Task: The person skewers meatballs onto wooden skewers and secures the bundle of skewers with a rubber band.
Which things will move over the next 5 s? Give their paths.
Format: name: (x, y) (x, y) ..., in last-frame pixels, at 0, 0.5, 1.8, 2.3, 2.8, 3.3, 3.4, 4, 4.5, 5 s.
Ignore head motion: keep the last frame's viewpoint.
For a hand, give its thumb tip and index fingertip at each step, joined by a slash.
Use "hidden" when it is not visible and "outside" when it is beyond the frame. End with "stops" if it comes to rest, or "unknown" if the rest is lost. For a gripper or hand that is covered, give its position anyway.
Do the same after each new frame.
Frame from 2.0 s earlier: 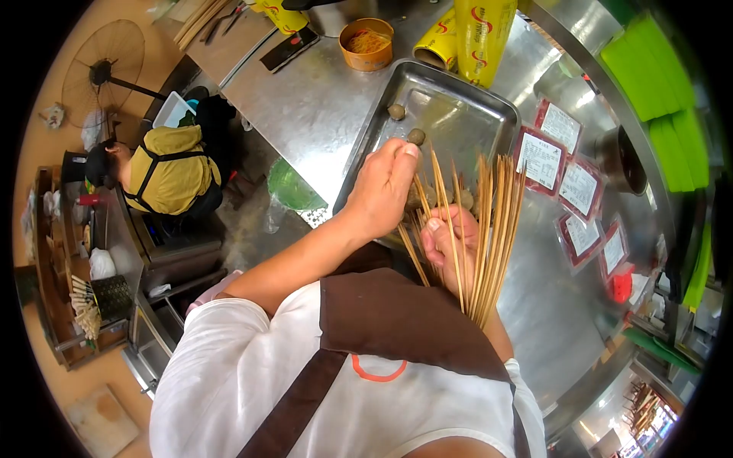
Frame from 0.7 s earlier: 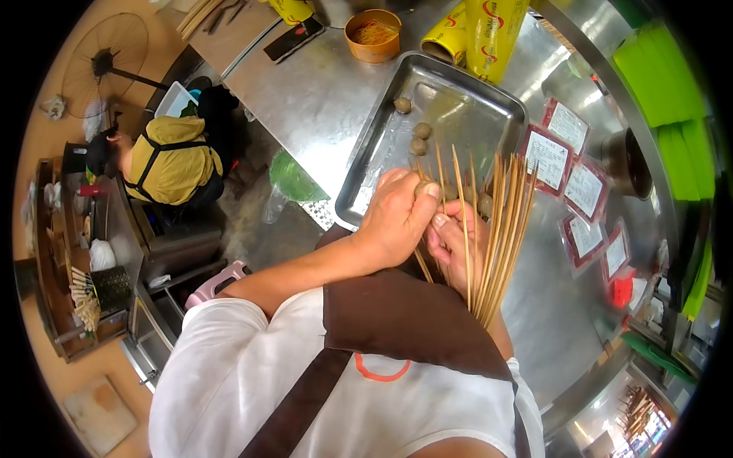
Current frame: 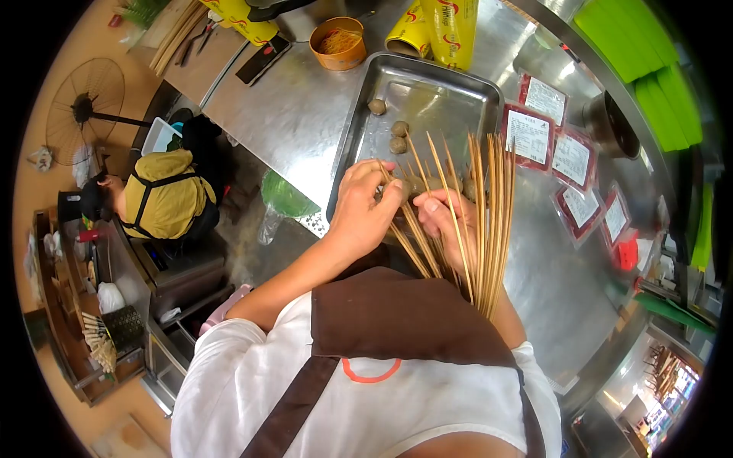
bundle of wooden skewers: (489, 223) (486, 231) (483, 229) (480, 226) (498, 202) (487, 208) (487, 207) (481, 219) (479, 221) (474, 224)
long yellow cling film roll: (451, 27) (451, 27) (451, 27) (451, 27) (360, 84) (359, 89) (360, 89) (366, 107) (387, 109) (343, 105)
left hand: (397, 187)/(390, 187) (434, 219)/(461, 213) (399, 156)/(404, 148) (413, 161)/(420, 155) (357, 102)/(355, 86) (332, 144)/(326, 85) (332, 134)/(328, 81) (366, 143)/(366, 85) (366, 151)/(363, 95) (340, 152)/(314, 107)
right hand: (430, 200)/(416, 203) (443, 200)/(431, 215) (433, 204)/(406, 202) (434, 199)/(406, 192) (439, 198)/(430, 202) (422, 195)/(417, 200) (422, 195)/(417, 198) (416, 200)/(409, 203) (414, 204)/(408, 206) (409, 205)/(403, 208)

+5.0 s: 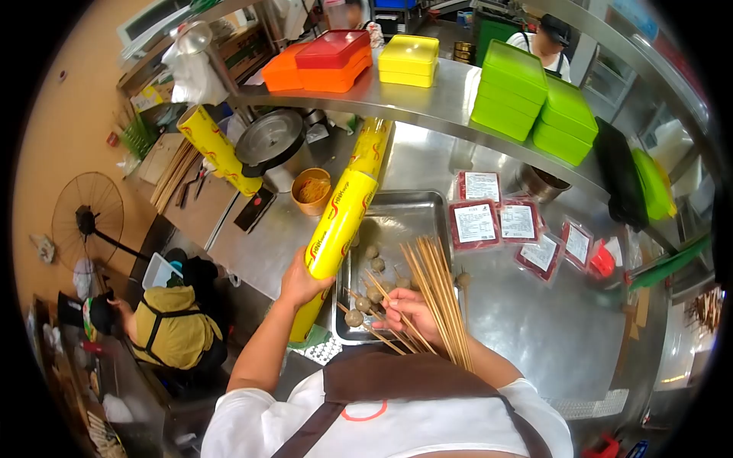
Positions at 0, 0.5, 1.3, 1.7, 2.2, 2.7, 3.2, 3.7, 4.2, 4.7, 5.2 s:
bundle of wooden skewers: (441, 300) (444, 302) (432, 324) (414, 332) (396, 337) (421, 330) (425, 328) (406, 315) (408, 307) (403, 308) (400, 319)
long yellow cling film roll: (330, 243) (315, 274) (241, 237) (472, 193) (641, 258) (634, 262) (639, 282) (626, 289) stops
yellow cling film roll: (371, 144) (371, 144) (371, 144) (371, 144) (371, 144) (371, 144) (371, 144) (371, 144) (371, 144) (358, 139) (346, 147)
left hand: (333, 279)/(307, 247) (322, 294)/(305, 272) (226, 264)/(249, 223) (421, 212)/(461, 148) (622, 296)/(624, 256) (610, 299)/(612, 261) (604, 314)/(614, 270) (553, 311)/(554, 296) (353, 173)/(358, 149) (338, 139)/(348, 125) (299, 102)/(319, 91)
right hand: (391, 302)/(387, 305) (396, 299)/(390, 302) (385, 297)/(382, 298) (374, 302)/(372, 301) (370, 305)/(366, 307) (384, 292)/(379, 294) (391, 295)/(386, 298) (377, 300)/(373, 307) (378, 296)/(374, 298) stops

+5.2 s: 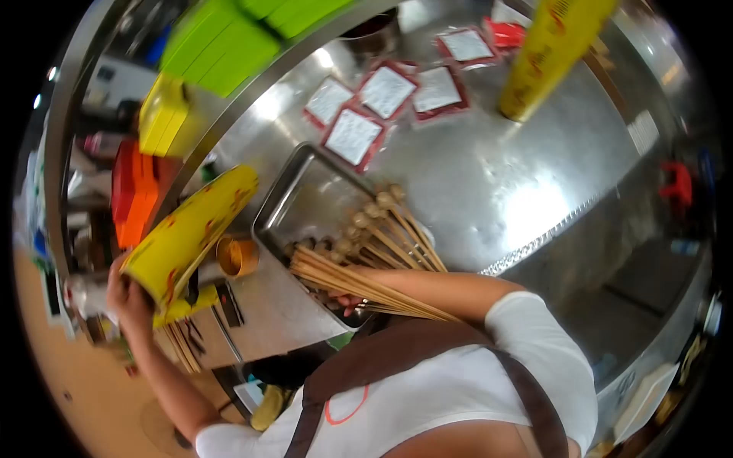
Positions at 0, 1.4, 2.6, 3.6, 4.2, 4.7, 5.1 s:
bundle of wooden skewers: (366, 289) (353, 284) (363, 276) (355, 285) (353, 287) (384, 275) (379, 276)
yellow cling film roll: (189, 238) (498, 77) stops
left hand: (131, 275)/(128, 253) outside unknown

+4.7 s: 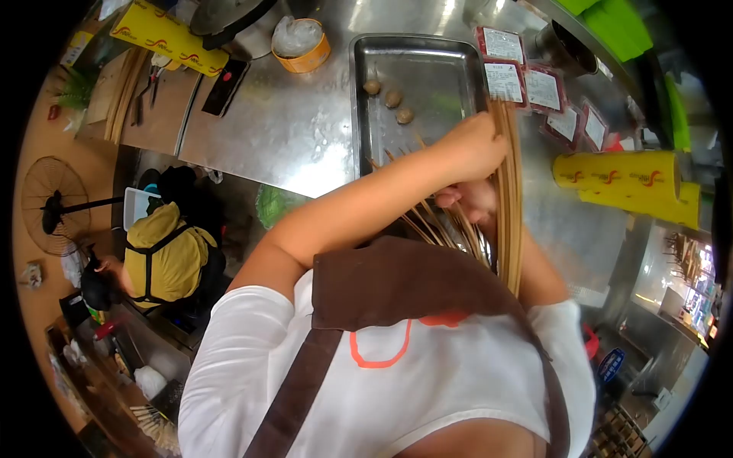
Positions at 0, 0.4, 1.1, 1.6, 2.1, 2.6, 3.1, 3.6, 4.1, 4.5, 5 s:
bundle of wooden skewers: (507, 195) (494, 190) (490, 184) (489, 181) (485, 180) (487, 179) (489, 177) (492, 176) (492, 177) (495, 178) (500, 179)
meatball: (404, 116) (404, 116) (404, 108) (382, 92) (397, 104) (403, 108) (417, 114) (425, 125) (432, 137) (444, 152) hidden
left hand: (500, 142)/(487, 136) (385, 110)/(392, 100) (401, 121)/(400, 102) (377, 86)/(389, 80) (387, 86)/(407, 98) (402, 84)/(413, 101) (417, 95)/(423, 111) (432, 113)/(435, 126) (438, 130)/(443, 144) (440, 136)/(448, 148) (433, 140)/(438, 143)
right hand: (438, 165)/(438, 174) (434, 167)/(419, 157) (439, 158)/(421, 147) (434, 154)/(417, 145) (431, 157)/(417, 144) (430, 157)/(412, 152) (436, 157)/(418, 160) (441, 157)/(431, 165) (442, 158)/(432, 167) (444, 157)/(435, 161) (468, 148)/(467, 129)

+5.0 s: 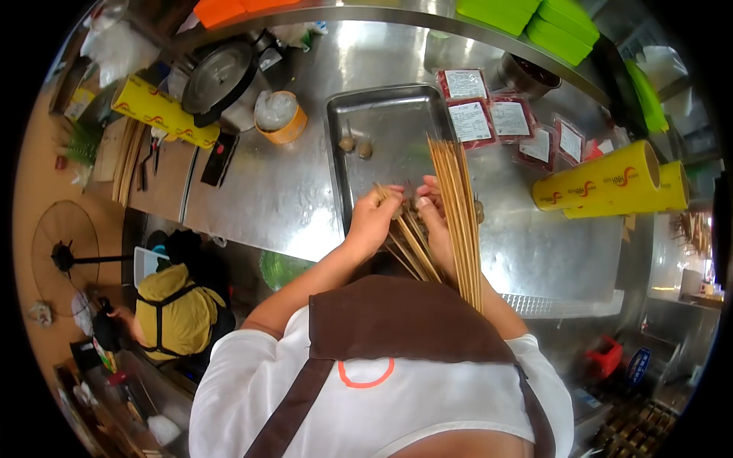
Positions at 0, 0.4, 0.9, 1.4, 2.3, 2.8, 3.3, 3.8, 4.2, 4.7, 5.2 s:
meatball: (364, 150) (364, 150) (364, 150) (364, 150) (364, 150) (364, 150) (365, 143) (364, 135) (374, 151) (382, 153) hidden
left hand: (397, 196)/(403, 198) (412, 177)/(398, 163) (422, 176)/(417, 181) (404, 169)/(402, 170) (398, 176)/(399, 182) (402, 173)/(408, 178) (366, 160)/(365, 142) (351, 124)/(373, 132) (363, 131)/(384, 151) (371, 133)/(388, 154) (379, 147)/(395, 161)
right hand: (426, 199)/(424, 182) (407, 204)/(396, 205) (436, 189)/(402, 200) (419, 193)/(407, 200) (413, 200)/(405, 204) (418, 198)/(412, 202) (416, 196)/(412, 198) (415, 197)/(413, 196) (414, 200)/(412, 201) stops

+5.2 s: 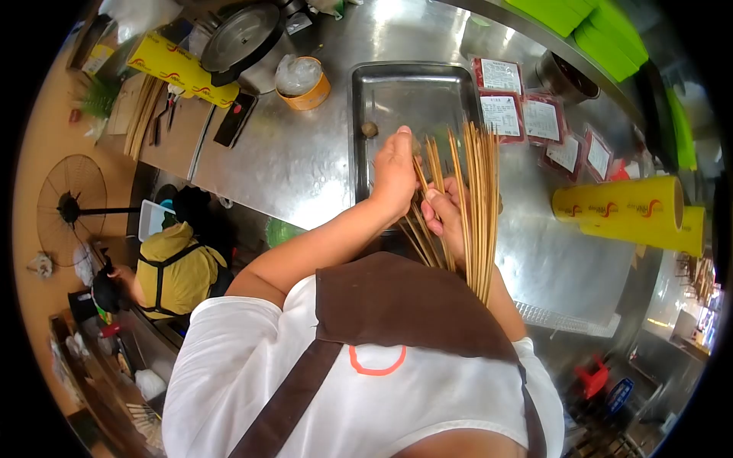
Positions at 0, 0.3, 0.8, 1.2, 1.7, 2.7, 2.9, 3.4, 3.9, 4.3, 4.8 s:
bundle of wooden skewers: (480, 211) (484, 212) (488, 211) (486, 216) (489, 216) (495, 213) (494, 210) (488, 209) (485, 216) stops
meatball: (369, 129) (369, 129) (369, 129) (369, 129) (369, 129) (369, 126) (369, 123) (369, 113) (388, 132) (389, 135) (394, 140)
left hand: (402, 128)/(418, 145) (408, 139)/(421, 156) (419, 156)/(429, 171) (424, 164)/(433, 182) (426, 171)/(434, 187) (376, 136)/(376, 129) (366, 137)/(374, 124) (369, 112)/(379, 98) (380, 126)/(396, 122) (375, 123)/(390, 121) (379, 123)/(406, 135)

